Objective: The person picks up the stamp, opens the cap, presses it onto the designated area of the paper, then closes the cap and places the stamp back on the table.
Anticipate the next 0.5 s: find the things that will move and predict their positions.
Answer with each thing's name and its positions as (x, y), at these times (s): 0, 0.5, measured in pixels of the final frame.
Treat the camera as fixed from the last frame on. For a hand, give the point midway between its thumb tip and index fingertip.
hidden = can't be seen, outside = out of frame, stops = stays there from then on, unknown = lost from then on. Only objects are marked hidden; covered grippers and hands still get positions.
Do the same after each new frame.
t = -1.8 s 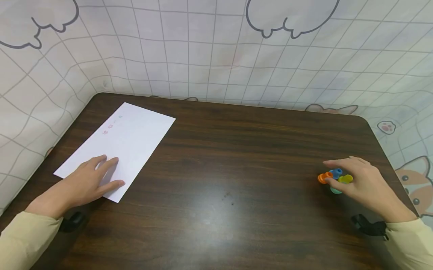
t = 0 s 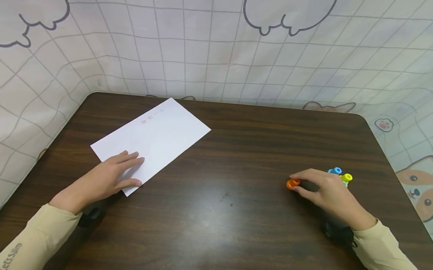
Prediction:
white sheet of paper: (152, 142) (165, 142)

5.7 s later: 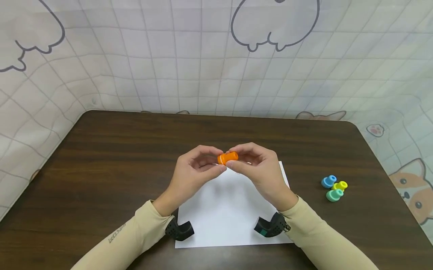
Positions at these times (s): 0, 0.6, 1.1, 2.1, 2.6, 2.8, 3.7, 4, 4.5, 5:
orange stamp: (229, 157) (229, 159) (228, 159) (228, 160) (223, 161) (221, 162) (211, 172) (211, 171) (208, 175) (206, 179)
orange stamp cap: (221, 160) (220, 160) (218, 160) (206, 153) (200, 156) (199, 156) (196, 156) stops
left hand: (222, 160) (221, 161) (220, 160) (208, 153) (202, 154) (200, 154) (196, 154) stops
right hand: (228, 157) (227, 158) (227, 158) (225, 159) (221, 160) (219, 161) (209, 170) (209, 170) (206, 174) (204, 178)

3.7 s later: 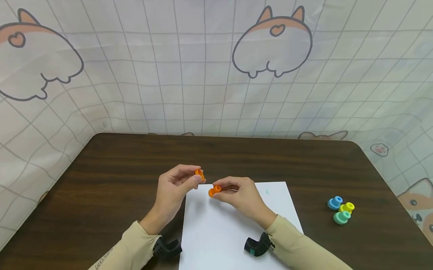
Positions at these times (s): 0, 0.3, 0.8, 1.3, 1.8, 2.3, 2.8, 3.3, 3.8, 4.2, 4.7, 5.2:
orange stamp: (215, 191) (215, 190) (212, 194) (210, 198) (209, 199) (209, 198) (207, 199) (207, 199) (208, 199) (208, 198) (211, 188) (216, 182)
right hand: (213, 189) (213, 189) (210, 193) (208, 197) (208, 197) (207, 198) (206, 198) (206, 198) (206, 198) (206, 197) (210, 189) (214, 182)

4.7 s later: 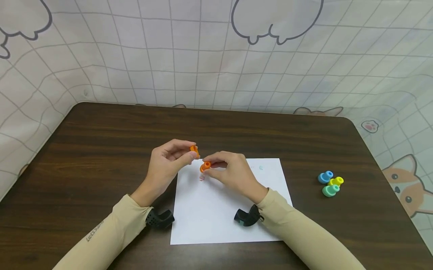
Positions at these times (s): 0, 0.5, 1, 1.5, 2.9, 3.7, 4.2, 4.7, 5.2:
orange stamp: (206, 166) (210, 160) (213, 157) (213, 155) (212, 155) (217, 154) (234, 155) (259, 162) (283, 173)
orange stamp cap: (195, 151) (196, 153) (199, 157) (204, 160) (205, 159) (209, 157) (227, 158) (252, 165) (276, 176)
left hand: (196, 150) (197, 152) (201, 154) (205, 158) (207, 157) (208, 155) (210, 160) (199, 173) (196, 181)
right hand: (204, 166) (209, 160) (211, 157) (213, 156) (212, 156) (215, 155) (233, 156) (258, 163) (280, 174)

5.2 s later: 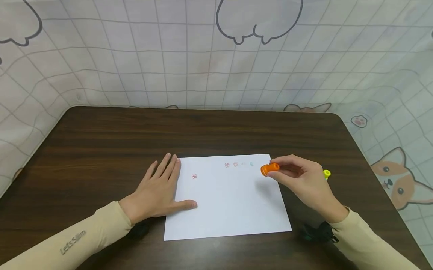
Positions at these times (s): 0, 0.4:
orange stamp: (271, 168) (284, 176)
orange stamp cap: (264, 171) (277, 178)
right hand: (268, 169) (280, 176)

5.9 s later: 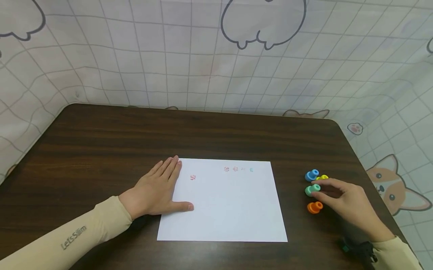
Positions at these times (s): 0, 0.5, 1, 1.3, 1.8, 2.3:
mint green stamp: (313, 190) (316, 187) (317, 183) (319, 183) (317, 178) hidden
right hand: (309, 187) (311, 184) (313, 181) (314, 180) (312, 175) unknown

